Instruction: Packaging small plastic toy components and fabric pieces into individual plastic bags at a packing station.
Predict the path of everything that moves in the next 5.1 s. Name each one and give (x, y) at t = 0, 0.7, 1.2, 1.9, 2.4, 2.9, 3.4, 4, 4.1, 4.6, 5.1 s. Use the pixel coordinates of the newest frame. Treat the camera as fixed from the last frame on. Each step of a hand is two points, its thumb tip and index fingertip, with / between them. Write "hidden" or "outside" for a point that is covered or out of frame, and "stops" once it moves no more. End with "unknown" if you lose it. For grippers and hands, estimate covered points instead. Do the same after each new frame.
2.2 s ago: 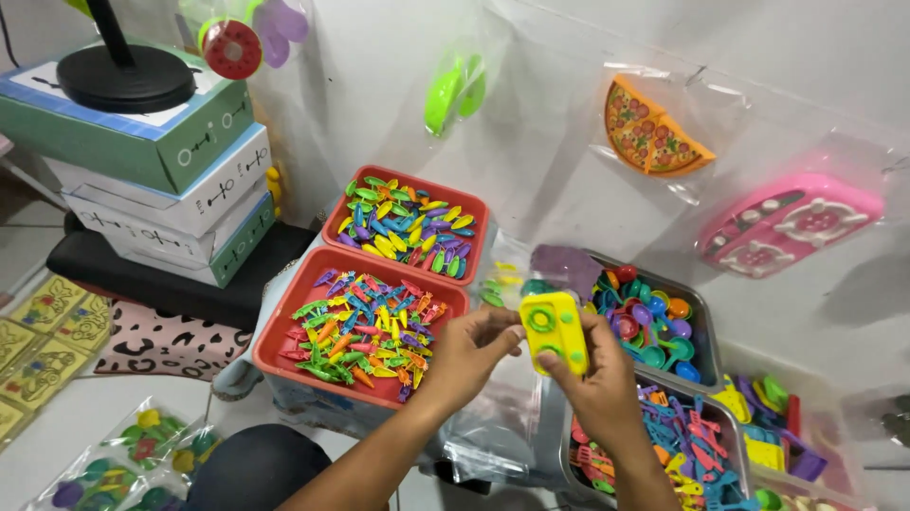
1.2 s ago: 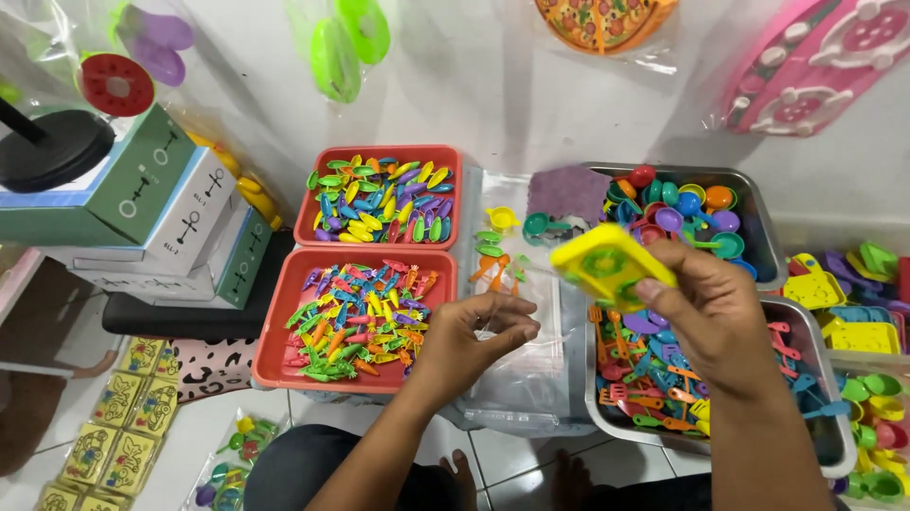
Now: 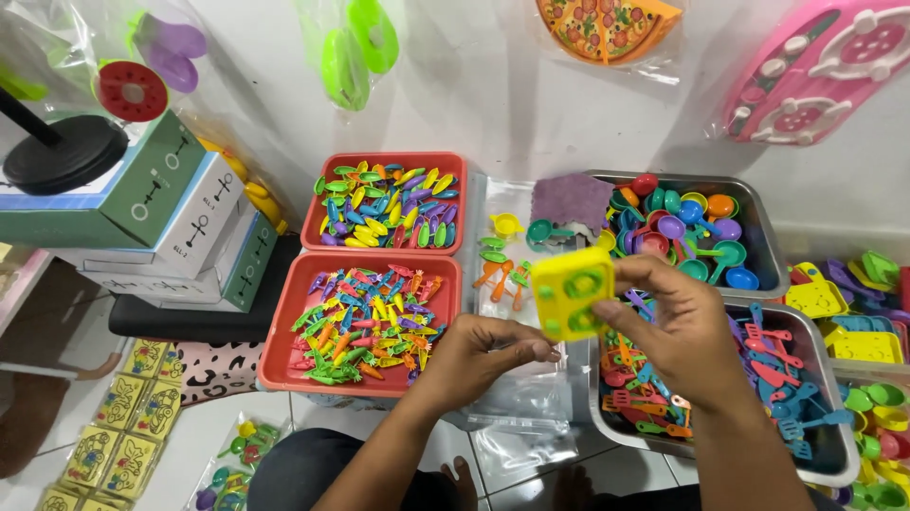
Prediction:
yellow toy stove with green burners: (573, 294) (572, 303) (566, 309) (565, 324) (565, 339) (565, 341) (545, 330) (573, 337) (578, 338) (566, 332) (567, 349)
clear plastic bag: (526, 397) (529, 405) (532, 391) (534, 389) (537, 387) (538, 384) (535, 363) (558, 328) (563, 327) (558, 324) (554, 328)
left hand: (547, 350)/(555, 348) (547, 353)/(552, 343) (545, 349)/(553, 342) (549, 353)/(558, 351) (549, 353)/(564, 349) (549, 348)/(563, 346) (530, 329)/(540, 336) (560, 375)/(573, 352) (563, 376)/(578, 348) (557, 367)/(571, 342) (560, 371)/(572, 339)
right hand: (596, 305)/(592, 280) (600, 313)/(599, 294) (593, 316)/(588, 283) (582, 321)/(576, 289) (585, 319)/(568, 310) (563, 338)/(555, 319) (582, 339)/(584, 296) (602, 312)/(607, 305) (608, 309)/(614, 305) (584, 323)/(592, 318) (579, 336)/(585, 328)

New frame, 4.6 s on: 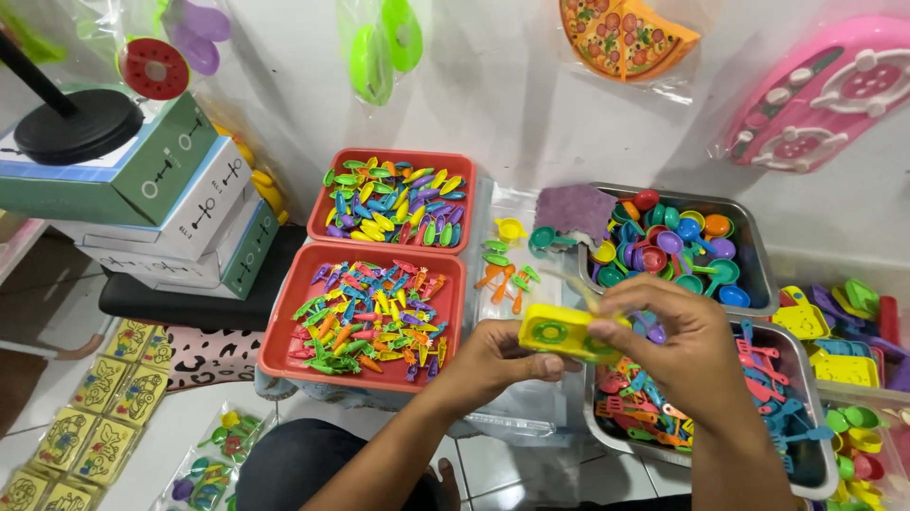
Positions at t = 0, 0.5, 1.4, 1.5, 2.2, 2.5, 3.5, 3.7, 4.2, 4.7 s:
clear plastic bag: (564, 326) (561, 330) (563, 311) (562, 310) (584, 306) (591, 307) (607, 290) (606, 290) (591, 272) (583, 272)
right hand: (591, 327)/(599, 322) (586, 339)/(592, 331) (627, 316)/(606, 285) (593, 341)/(591, 307) (600, 327)/(602, 323) (608, 317)/(608, 321) (601, 313)/(604, 304) (595, 320)/(595, 317) (608, 305)/(605, 301) (593, 314)/(600, 297)

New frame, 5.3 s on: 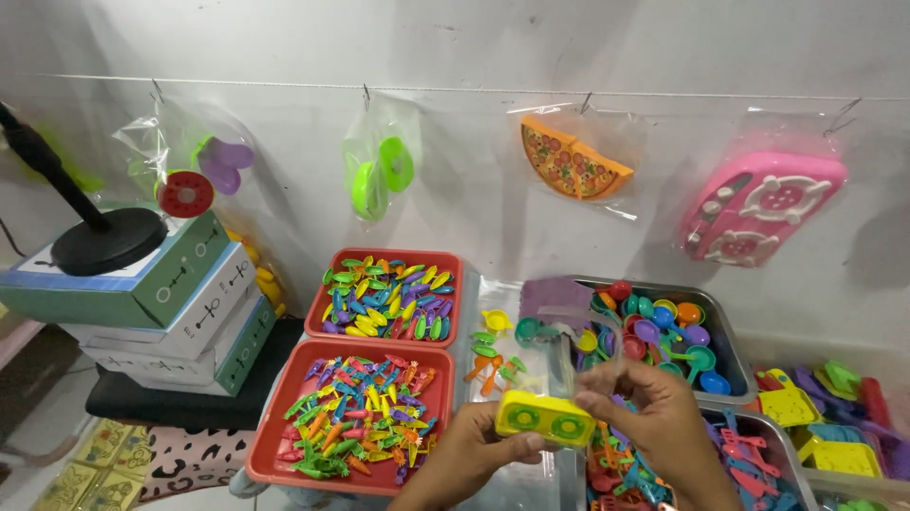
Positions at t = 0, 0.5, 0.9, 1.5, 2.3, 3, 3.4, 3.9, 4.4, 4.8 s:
yellow toy stove with green burners: (545, 420) (546, 392) (560, 391) (575, 388) (549, 402) (541, 412) (571, 415) (571, 410) (548, 424) (542, 418)
clear plastic bag: (557, 365) (557, 354) (569, 348) (592, 336) (566, 337) (566, 341) (585, 359) (587, 345) (556, 355) (553, 345)
left hand: (542, 441)/(552, 423) (544, 411)/(545, 397) (558, 410)/(557, 394) (568, 405)/(573, 397) (536, 379)/(547, 377) (529, 374)/(547, 366) (555, 420)/(564, 411) (547, 396)/(563, 372) (542, 384)/(544, 393) (533, 382)/(534, 377)
right hand: (580, 397)/(585, 394) (579, 382)/(576, 367) (607, 363)/(598, 363) (616, 370)/(614, 377) (577, 394)/(578, 381) (582, 382)/(582, 373) (612, 366)/(608, 352) (583, 387)/(581, 384) (558, 416)/(562, 390) (563, 411)/(558, 378)

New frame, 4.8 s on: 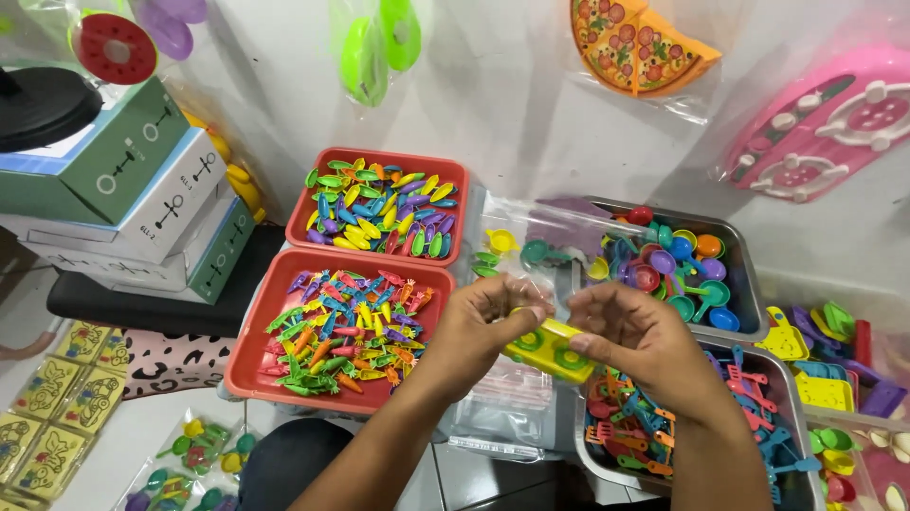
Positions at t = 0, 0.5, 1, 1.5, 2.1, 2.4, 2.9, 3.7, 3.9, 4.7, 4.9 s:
yellow toy stove with green burners: (550, 349) (551, 350) (560, 348) (534, 373) (506, 401) (495, 440) (488, 422) (478, 406) (481, 399) (474, 402) (467, 403)
clear plastic bag: (572, 273) (562, 276) (575, 281) (552, 299) (520, 325) (507, 366) (501, 353) (487, 326) (496, 308) (494, 337) (485, 346)
orange toy utensil set: (492, 285) (492, 285) (492, 285) (492, 285) hidden hidden hidden (522, 267) (565, 244) (577, 239) (557, 259)
left hand: (545, 311)/(547, 307) (541, 312)/(536, 287) (560, 333)/(565, 305) (551, 325)/(567, 298) (511, 286)/(533, 275) (512, 321)/(537, 319) (495, 302)/(516, 293) (469, 270)/(488, 261) (471, 262)/(490, 258) (525, 313)/(545, 293) (517, 305)/(536, 284)
right hand: (573, 343)/(570, 308) (578, 334)/(575, 330) (594, 325)/(584, 305) (576, 335)/(568, 323) (530, 357)/(513, 340) (519, 393)/(484, 336) (530, 326)/(512, 310) (539, 257)/(533, 244) (600, 239)/(594, 226) (628, 222)/(629, 206) (596, 244)/(595, 227)

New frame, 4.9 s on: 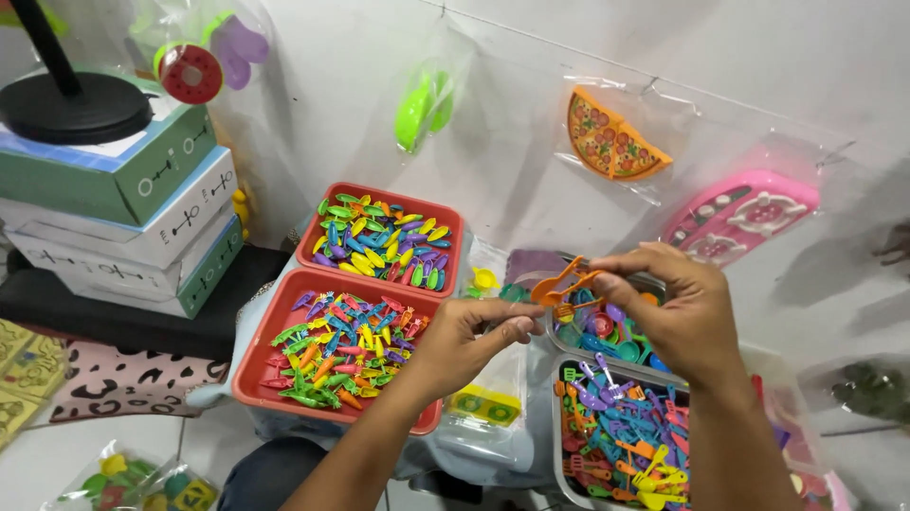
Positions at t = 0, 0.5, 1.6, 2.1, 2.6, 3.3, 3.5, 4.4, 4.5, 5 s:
yellow toy stove with green burners: (483, 406) (482, 408) (486, 411) (486, 409) (484, 408) (516, 396) (525, 393) (561, 395) (561, 393) (552, 406)
clear plastic bag: (500, 358) (499, 364) (508, 370) (508, 375) (508, 366) (538, 350) (560, 338) (603, 327) (602, 319) (592, 298)
orange toy utensil set: (567, 288) (560, 300) (547, 332) (545, 335) (544, 322) (570, 327) (594, 320) (609, 339) (606, 341) (582, 327)
left hand: (530, 324)/(544, 309) (535, 330)/(546, 308) (539, 337)/(544, 325) (548, 345)/(551, 329) (544, 334)/(550, 314) (574, 369)/(560, 290) (566, 378)/(565, 352) (572, 387)/(579, 380) (570, 387)/(576, 380) (568, 391)/(578, 371)
right hand: (596, 279)/(595, 267) (589, 293)/(590, 276) (548, 305)/(541, 286) (544, 307)/(543, 300) (565, 301)/(563, 288) (576, 332)/(577, 322) (602, 328)/(609, 322) (606, 351)/(606, 316) (606, 351)/(604, 310) (604, 338)/(604, 324)

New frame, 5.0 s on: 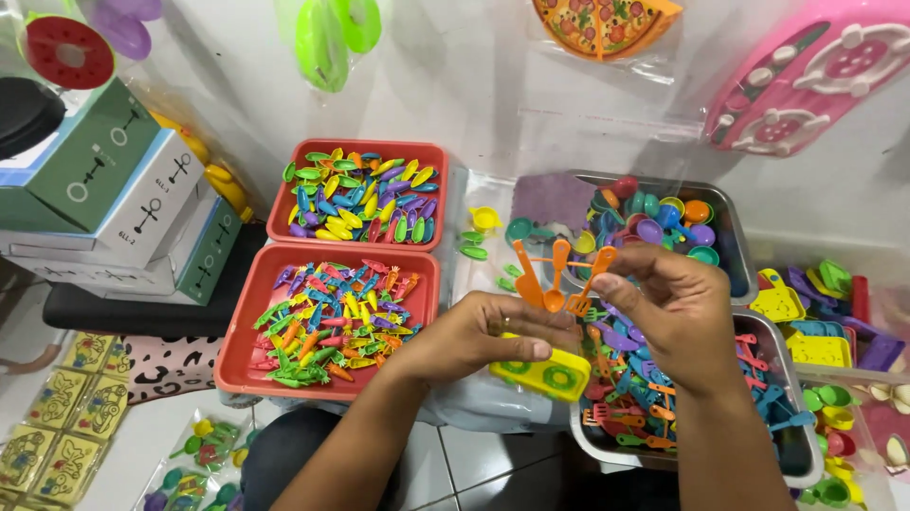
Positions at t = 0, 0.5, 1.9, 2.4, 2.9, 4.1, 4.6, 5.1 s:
yellow toy stove with green burners: (540, 372) (538, 369) (543, 347) (551, 329) (553, 337) (548, 332) stops
clear plastic bag: (583, 234) (577, 244) (594, 228) (624, 211) (625, 213) (627, 226) (615, 200) (598, 215)
orange toy utensil set: (560, 277) (560, 290) (559, 301) (579, 282) (582, 280) (555, 279) (563, 284) (568, 288)
left hand: (556, 353)/(573, 325) (565, 351)/(575, 326) (549, 361)/(558, 330) (550, 356)/(560, 326) (552, 359)/(555, 344) (550, 352)/(560, 322) (546, 346)/(555, 318) (548, 349)/(561, 313)
right hand: (602, 282)/(602, 265) (577, 283)/(573, 260) (598, 280)/(594, 241) (571, 294)/(579, 276) (553, 305)/(571, 280) (579, 287)/(583, 269) (614, 265)/(621, 238) (622, 271)/(622, 260)

